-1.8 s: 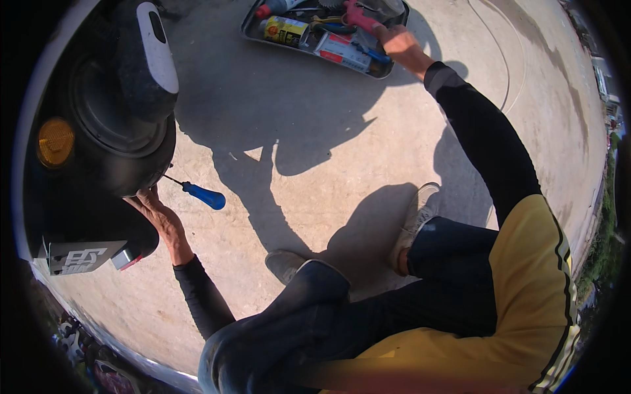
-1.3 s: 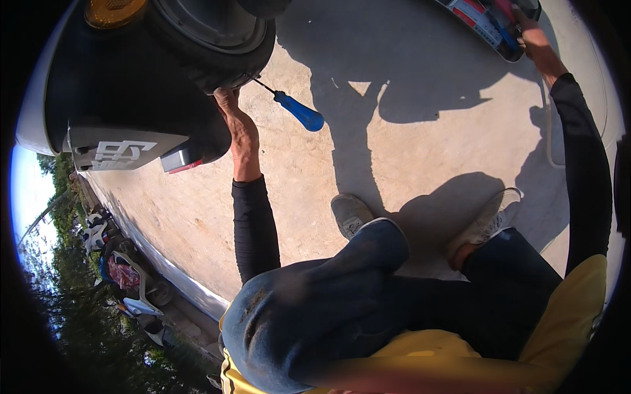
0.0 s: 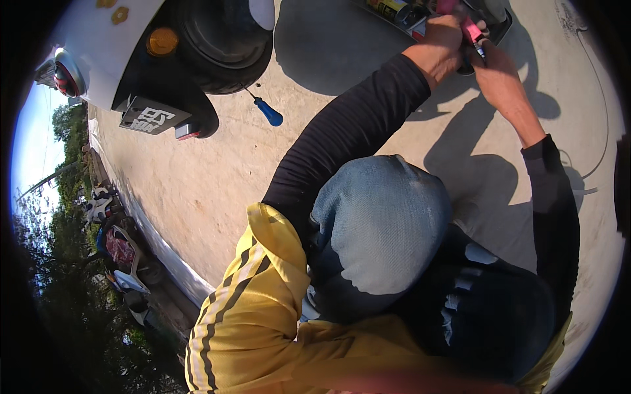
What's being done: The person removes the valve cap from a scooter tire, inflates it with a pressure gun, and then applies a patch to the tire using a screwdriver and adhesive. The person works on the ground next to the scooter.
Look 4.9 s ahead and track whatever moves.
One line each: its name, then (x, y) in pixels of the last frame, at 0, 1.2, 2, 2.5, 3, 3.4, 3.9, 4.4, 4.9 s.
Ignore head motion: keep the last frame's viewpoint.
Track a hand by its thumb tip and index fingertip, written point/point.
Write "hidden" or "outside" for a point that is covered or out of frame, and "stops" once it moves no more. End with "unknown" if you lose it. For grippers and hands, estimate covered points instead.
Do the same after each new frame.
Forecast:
blue-handled screwdriver: (265, 108) (265, 108) (316, 129) (283, 117) (292, 114) (264, 98) (250, 98) (245, 95) (245, 95)
pink air gun with hose: (467, 27) (447, 36) (447, 36) (447, 36) (447, 36) hidden hidden hidden hidden
left hand: (452, 1)/(464, 8) (266, 126)/(254, 117) (249, 88)/(241, 79) (229, 89)/(214, 75) (240, 87)/(213, 79) (234, 88)/(210, 78) (228, 92)/(211, 81) stops
right hand: (467, 47)/(476, 49) (343, 110)/(371, 103) (318, 132)/(328, 131) (283, 123)/(288, 109) (292, 120)/(295, 108) (262, 106)/(262, 85) (262, 124)/(256, 100) stops

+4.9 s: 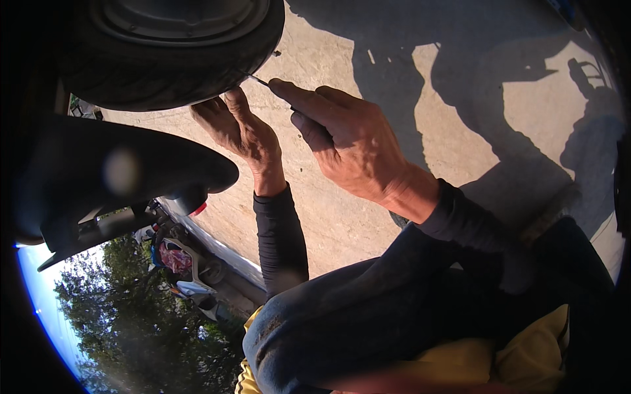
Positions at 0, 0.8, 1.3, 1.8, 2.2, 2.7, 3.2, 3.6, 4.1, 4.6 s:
blue-handled screwdriver: (266, 85) (282, 66) (292, 54) (284, 73) (275, 73) (273, 74) (276, 75) (274, 75) (272, 73) (282, 70)
left hand: (230, 86)/(201, 76) (228, 82)/(200, 73) (236, 78)/(204, 66) (252, 65)/(194, 70) stops
right hand: (303, 120)/(278, 84) (298, 98)/(285, 78) (331, 83)/(308, 55) (326, 100)/(301, 74) (318, 105)/(291, 74) (315, 105)/(288, 74) (316, 105)/(290, 77) (315, 105)/(289, 75) (317, 106)/(287, 75) (326, 100)/(300, 72)

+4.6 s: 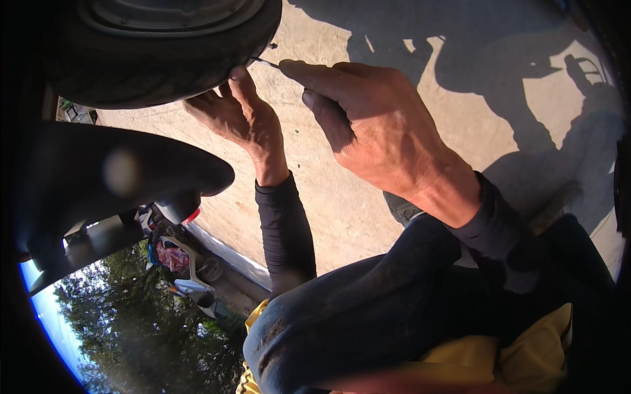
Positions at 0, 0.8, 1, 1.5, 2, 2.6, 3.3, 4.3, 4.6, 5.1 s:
blue-handled screwdriver: (275, 66) (266, 71) (267, 69) (292, 83) (296, 88) (297, 83) (267, 65) (263, 70) (274, 62) (291, 50)
left hand: (242, 64)/(190, 68) (241, 70)/(189, 73) (240, 67)/(188, 72) (239, 67)/(189, 71) (241, 72)/(189, 71) (229, 70)/(198, 73) (227, 68)/(208, 74) (225, 68)/(212, 66) (225, 74)/(197, 75) (236, 66)/(210, 66)
right hand: (321, 97)/(293, 68) (309, 102)/(282, 72) (313, 103)/(284, 72) (302, 95)/(285, 72) (305, 102)/(267, 65) (309, 98)/(276, 66) (266, 78)/(257, 75) (271, 62)/(276, 69) (282, 84)/(273, 61) (265, 52)/(264, 69)

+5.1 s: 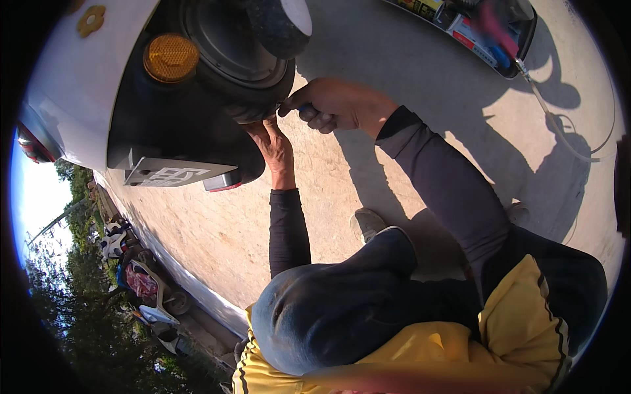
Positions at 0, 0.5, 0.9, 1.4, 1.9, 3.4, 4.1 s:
blue-handled screwdriver: (304, 107) (288, 108) (297, 120) (318, 123) (329, 133) (305, 133) (301, 134)
left hand: (265, 111)/(244, 106) (268, 111)/(237, 106) (275, 110)/(235, 105) (279, 107)/(237, 98) (279, 109)/(229, 103) (275, 109)/(238, 106) (272, 110)/(236, 107)
right hand: (288, 105)/(284, 117) (285, 113)/(281, 111) (301, 130)/(295, 115) (317, 131)/(318, 119) (325, 138)/(322, 125) (301, 134)/(300, 125) (296, 135)/(296, 124)

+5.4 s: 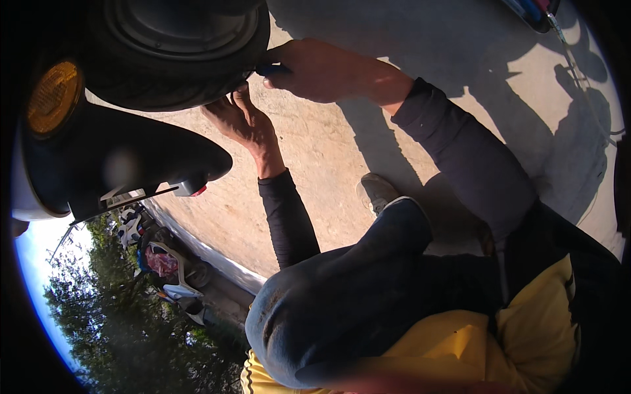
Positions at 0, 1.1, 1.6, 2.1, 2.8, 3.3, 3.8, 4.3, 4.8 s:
blue-handled screwdriver: (271, 70) (238, 101) (265, 83) (275, 95) stops
left hand: (237, 82)/(208, 81) (218, 96)/(198, 88) (234, 82)/(214, 78) (300, 93)/(297, 81) (468, 154)/(472, 142) (437, 156)/(441, 145) (414, 150)/(409, 141) (424, 151)/(411, 134) (433, 157)/(426, 145)
right hand: (262, 75)/(258, 68) (242, 130)/(247, 113) (275, 99)/(270, 71) (319, 117)/(325, 70) unknown

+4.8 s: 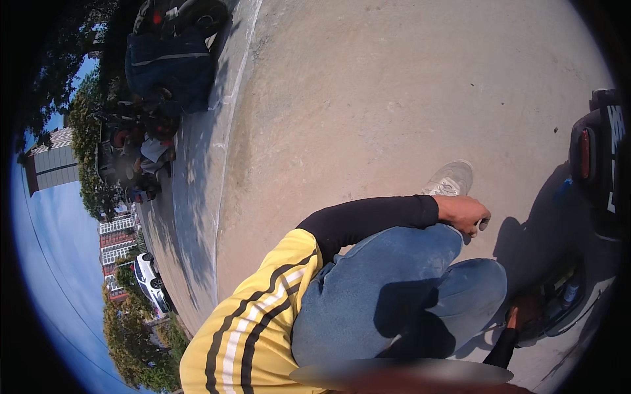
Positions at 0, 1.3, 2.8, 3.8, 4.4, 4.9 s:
red and white patch box: (539, 311) (539, 311) (536, 320) (544, 307) (550, 315) (555, 326)
yellow plastic packet: hidden hidden (532, 301) (532, 301) (546, 323) (548, 247)
left hand: (472, 233)/(478, 227) (471, 234)/(475, 229) (479, 233)/(484, 229) (488, 233)/(493, 232) (521, 254)/(524, 251) (535, 266)/(539, 234)
right hand: (525, 290)/(535, 290) (531, 316)/(549, 325) (518, 322)/(528, 320) (521, 300)/(528, 295) (540, 322)/(542, 324) (544, 255)/(548, 251)

